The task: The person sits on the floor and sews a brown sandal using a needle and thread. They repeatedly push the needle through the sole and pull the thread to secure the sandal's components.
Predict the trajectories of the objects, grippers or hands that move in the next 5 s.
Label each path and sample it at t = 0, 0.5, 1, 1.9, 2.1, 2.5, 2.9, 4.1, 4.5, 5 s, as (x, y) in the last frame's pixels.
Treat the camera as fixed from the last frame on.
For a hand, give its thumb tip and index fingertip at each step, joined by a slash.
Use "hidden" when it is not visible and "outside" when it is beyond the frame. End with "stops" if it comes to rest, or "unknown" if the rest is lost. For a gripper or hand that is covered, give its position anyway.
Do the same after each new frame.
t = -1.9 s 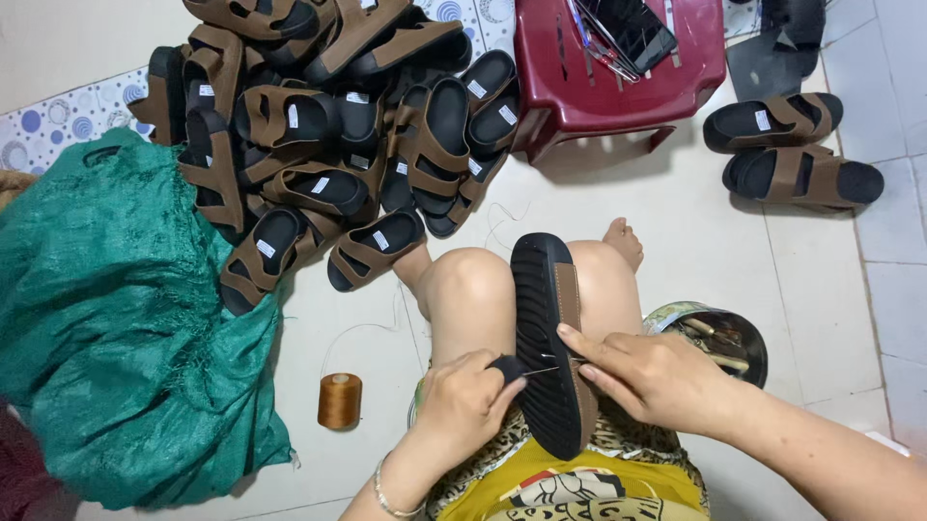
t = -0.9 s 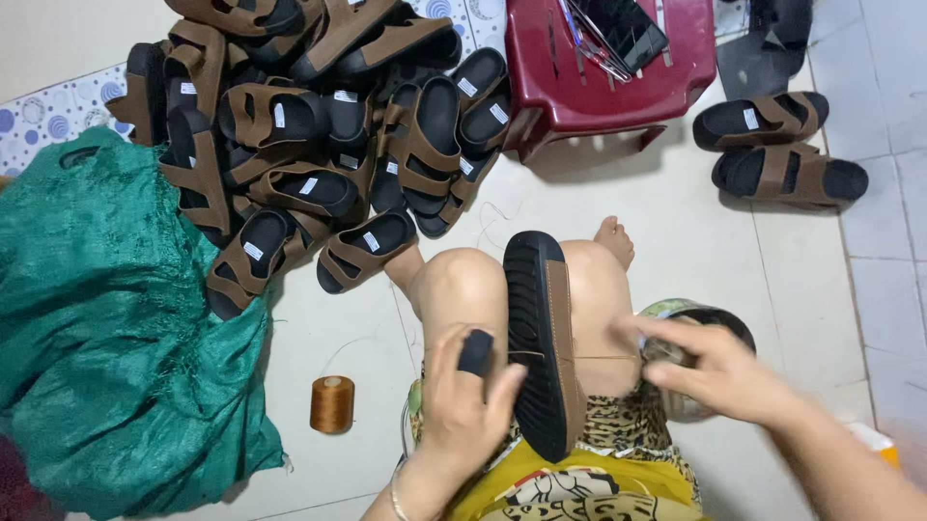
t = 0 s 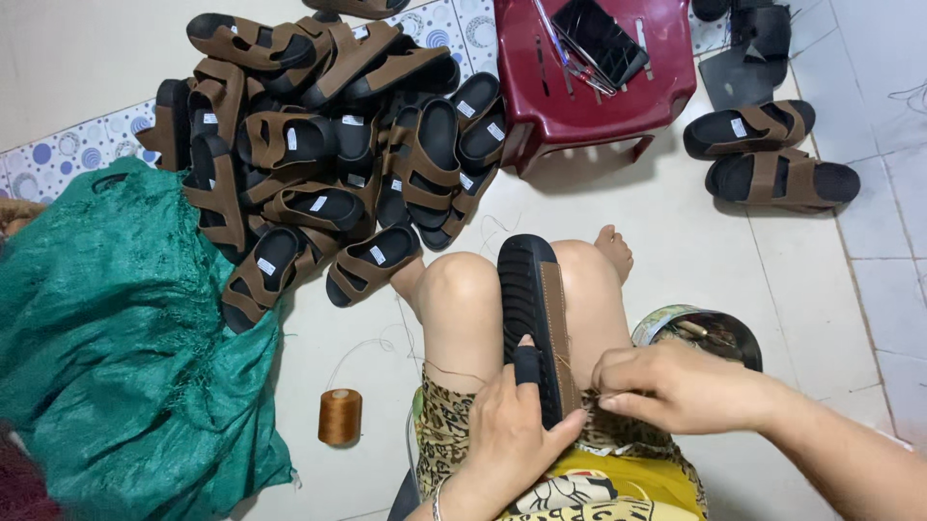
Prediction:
brown sandal with black sole: (537, 336) (529, 330) (532, 359) stops
sewing awl with wooden handle: (660, 315) (707, 288) (749, 264) (732, 271) (728, 273) (720, 277) (576, 360) (536, 357) (548, 357) (631, 341)
brown sewing thread: (582, 394) (547, 357) (547, 355) (476, 322) (472, 334) (481, 362) (524, 367) (509, 362) (510, 369) (527, 359)
left hand: (583, 409)/(523, 341) (572, 404)/(508, 337) (546, 440)/(495, 374) (407, 263)/(424, 254) (381, 253)/(399, 246) (339, 311)/(340, 320) (525, 395)/(499, 320) (535, 401)/(497, 317) (492, 370)/(498, 365) (462, 371)/(467, 360)
right hand: (603, 405)/(616, 406) (564, 339)/(564, 332) (789, 198)/(798, 191) (610, 407)/(612, 427) (593, 328)/(589, 379) (686, 276)/(693, 237) (588, 384)/(548, 351) (535, 369)/(523, 340) (550, 369)/(530, 332) (619, 370)/(592, 327)

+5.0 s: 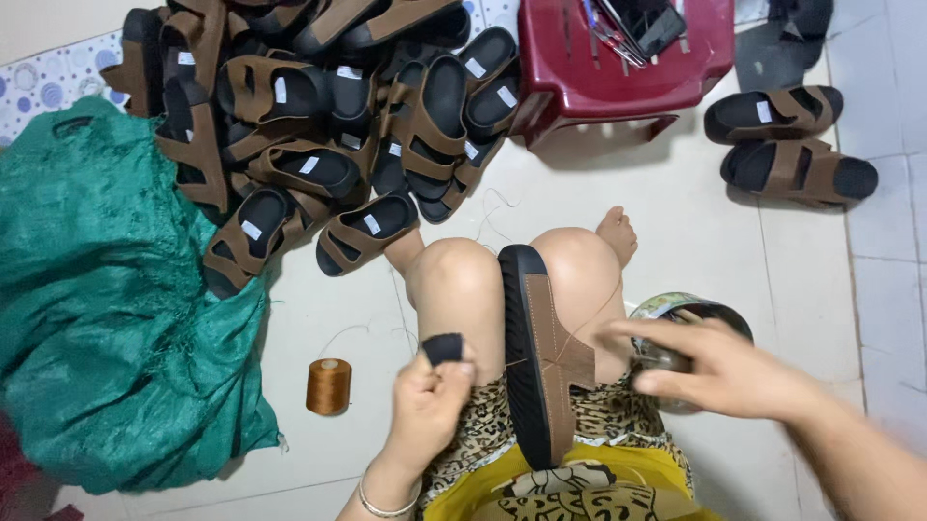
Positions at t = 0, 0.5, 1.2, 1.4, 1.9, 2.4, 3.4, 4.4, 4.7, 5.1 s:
sewing awl with wooden handle: (652, 352) (608, 325) (783, 247) (838, 223) (719, 306) (604, 387) hidden (584, 351) (575, 352) (555, 350)
brown sewing thread: (539, 360) (574, 320) (544, 352) (559, 360) (565, 367) (503, 332) (478, 343) (521, 361) (516, 362) (521, 356)
left hand: (469, 369)/(475, 357) (553, 376)/(556, 402) (459, 381)/(443, 366) (483, 384)/(487, 352) (499, 345)/(531, 329) (467, 287)/(466, 256) (372, 243)/(392, 252) (536, 394)/(512, 301) (538, 393)/(512, 306) (539, 386)/(504, 339)
right hand: (638, 383)/(609, 331) (574, 339)/(576, 353) (598, 341)/(578, 331) (817, 211)/(809, 199) (611, 430)/(592, 398) (602, 400)/(631, 406) (624, 318)/(627, 353) (587, 377)/(546, 351) (599, 391)/(545, 346) (548, 363)/(537, 329)

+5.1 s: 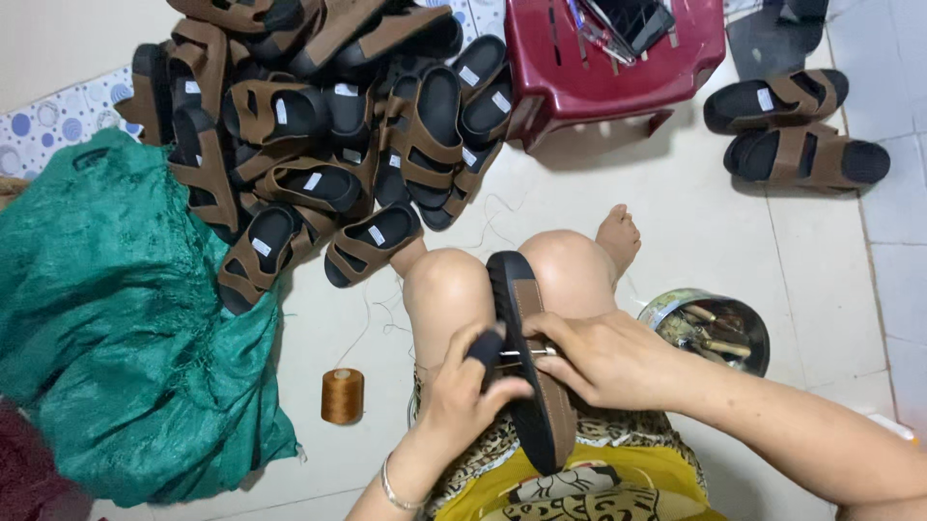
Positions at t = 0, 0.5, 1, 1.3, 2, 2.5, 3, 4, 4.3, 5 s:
sewing awl with wooden handle: (545, 352) (552, 353) (611, 351) (601, 345) (607, 335) hidden hidden (699, 254) (584, 340) (577, 343)
brown sewing thread: (513, 359) (525, 360) (528, 354) (481, 356) (570, 333) (533, 350) (547, 356) (479, 342) (509, 351) (511, 351)
left hand: (531, 387)/(495, 343) (524, 380)/(521, 348) (436, 351)/(413, 345) (549, 370)/(542, 404) (540, 362)/(544, 388) (493, 369)/(497, 336) (452, 343)/(466, 341) (325, 306)/(317, 303) (501, 373)/(493, 329) (528, 382)/(499, 303)
right hand: (538, 365)/(527, 331) (559, 370)/(535, 337) (570, 369)/(569, 368) (567, 371)/(560, 344) (587, 346)/(556, 344) (634, 227)/(618, 293) (586, 362)/(565, 328) (670, 256)/(683, 206) (587, 365)/(545, 333) (597, 376)/(539, 335)

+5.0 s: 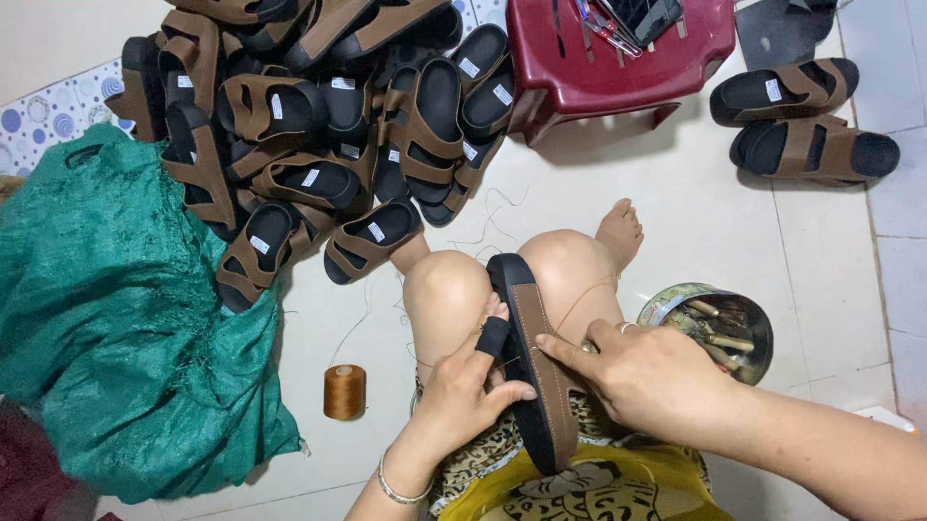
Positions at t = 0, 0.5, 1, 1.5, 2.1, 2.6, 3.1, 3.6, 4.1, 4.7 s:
sewing awl with wooden handle: (582, 347) (566, 348) (550, 349) (623, 339) (600, 318) hidden hidden hidden hidden (585, 336)
brown sewing thread: (516, 357) (506, 359) (513, 361) (538, 349) (568, 311) (523, 347) (547, 350) (485, 322) (474, 331) (529, 342)
left hand: (533, 388)/(503, 308) (532, 388)/(501, 307) (491, 357)/(500, 351) (482, 357)/(480, 336) (548, 358)/(554, 382) (496, 381)/(497, 402) (506, 414)/(522, 425) (417, 286)/(419, 260) (362, 274)/(380, 283) (530, 385)/(497, 296)
right hand: (602, 381)/(544, 339) (528, 356)/(543, 339) (549, 363)/(540, 320) (595, 368)/(569, 318) (568, 329)/(576, 346) (550, 348)/(538, 344) (604, 340)/(584, 306) (592, 402)/(590, 403) (618, 258)/(611, 278) (586, 363)/(544, 336)

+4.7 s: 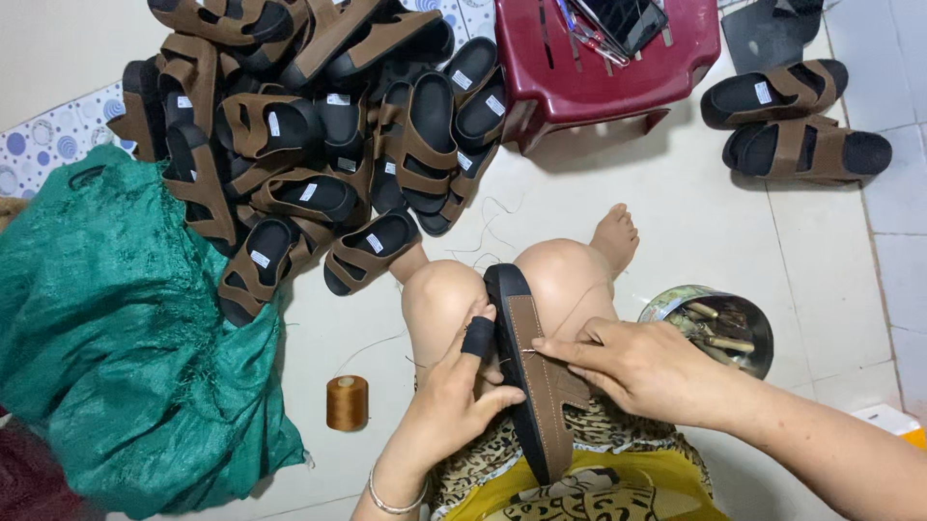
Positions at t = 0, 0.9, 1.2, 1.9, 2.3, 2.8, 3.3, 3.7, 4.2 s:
sewing awl with wooden handle: (577, 344) (536, 347) (550, 348) (586, 350) (681, 336) (605, 315) (570, 372) (826, 205) hidden
brown sewing thread: (521, 352) (507, 359) (507, 363) (515, 360) (548, 346) (576, 312) (493, 352) (551, 340) (553, 352)
left hand: (523, 395)/(488, 307) (521, 386)/(490, 337) (482, 370)/(490, 377) (449, 372)/(447, 349) (433, 356)/(430, 339) (561, 381)/(564, 408) (523, 428)/(527, 426) (500, 398)/(480, 422) (490, 412)/(447, 436)
right hand: (578, 371)/(536, 345) (533, 358)/(519, 323) (550, 365)/(530, 322) (618, 368)/(572, 349) (657, 355)/(648, 352) (575, 331)/(587, 341) (540, 380)/(523, 377) (803, 188)/(792, 175) (715, 196)/(719, 203)

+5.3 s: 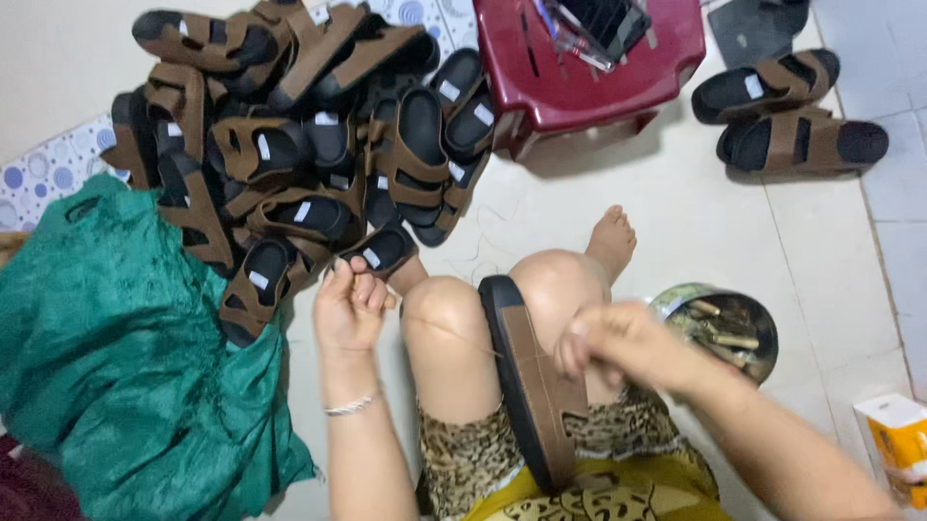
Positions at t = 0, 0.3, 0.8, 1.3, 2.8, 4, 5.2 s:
sewing awl with wooden handle: hidden hidden (565, 357) (563, 358) (701, 344) hidden hidden
brown sewing thread: (463, 339) (465, 353) (512, 372) (503, 376) (542, 364) (508, 374) (459, 338)
left hand: (341, 259)/(361, 261) (337, 334)/(335, 318) (521, 408)/(486, 319) (521, 409)/(491, 320) (481, 382)/(475, 386) (429, 432)/(452, 419) (352, 260)/(378, 251)
right hand: (568, 323)/(572, 364) (620, 341)/(587, 310) (584, 384)/(539, 359) (584, 386)/(539, 359) (690, 358)/(643, 292) (567, 368)/(556, 368) (542, 329)/(545, 372)

